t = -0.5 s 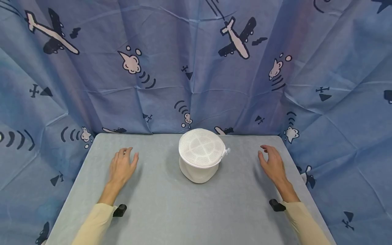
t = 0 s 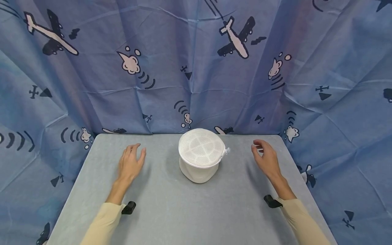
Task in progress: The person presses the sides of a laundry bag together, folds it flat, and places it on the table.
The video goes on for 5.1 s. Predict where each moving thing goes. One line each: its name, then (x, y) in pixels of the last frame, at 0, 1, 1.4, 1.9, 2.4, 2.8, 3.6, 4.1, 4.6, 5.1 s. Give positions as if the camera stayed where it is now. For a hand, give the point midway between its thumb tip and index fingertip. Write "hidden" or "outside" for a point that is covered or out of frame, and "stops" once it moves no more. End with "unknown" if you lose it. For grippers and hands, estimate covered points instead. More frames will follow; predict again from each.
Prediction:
left hand: (150, 146) (170, 140) (177, 140) (186, 142) (187, 144) (187, 146) (188, 150) (187, 153) stops
right hand: (259, 143) (243, 139) (236, 140) (230, 142) (227, 144) (227, 146) (225, 151) (224, 153) (223, 155) (222, 156)

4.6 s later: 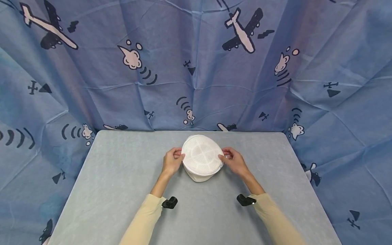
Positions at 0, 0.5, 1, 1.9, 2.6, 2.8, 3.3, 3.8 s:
left hand: (190, 152) (190, 153) (190, 154) (196, 152) (198, 154) stops
right hand: (226, 153) (225, 154) (225, 155) (219, 152) (216, 155) stops

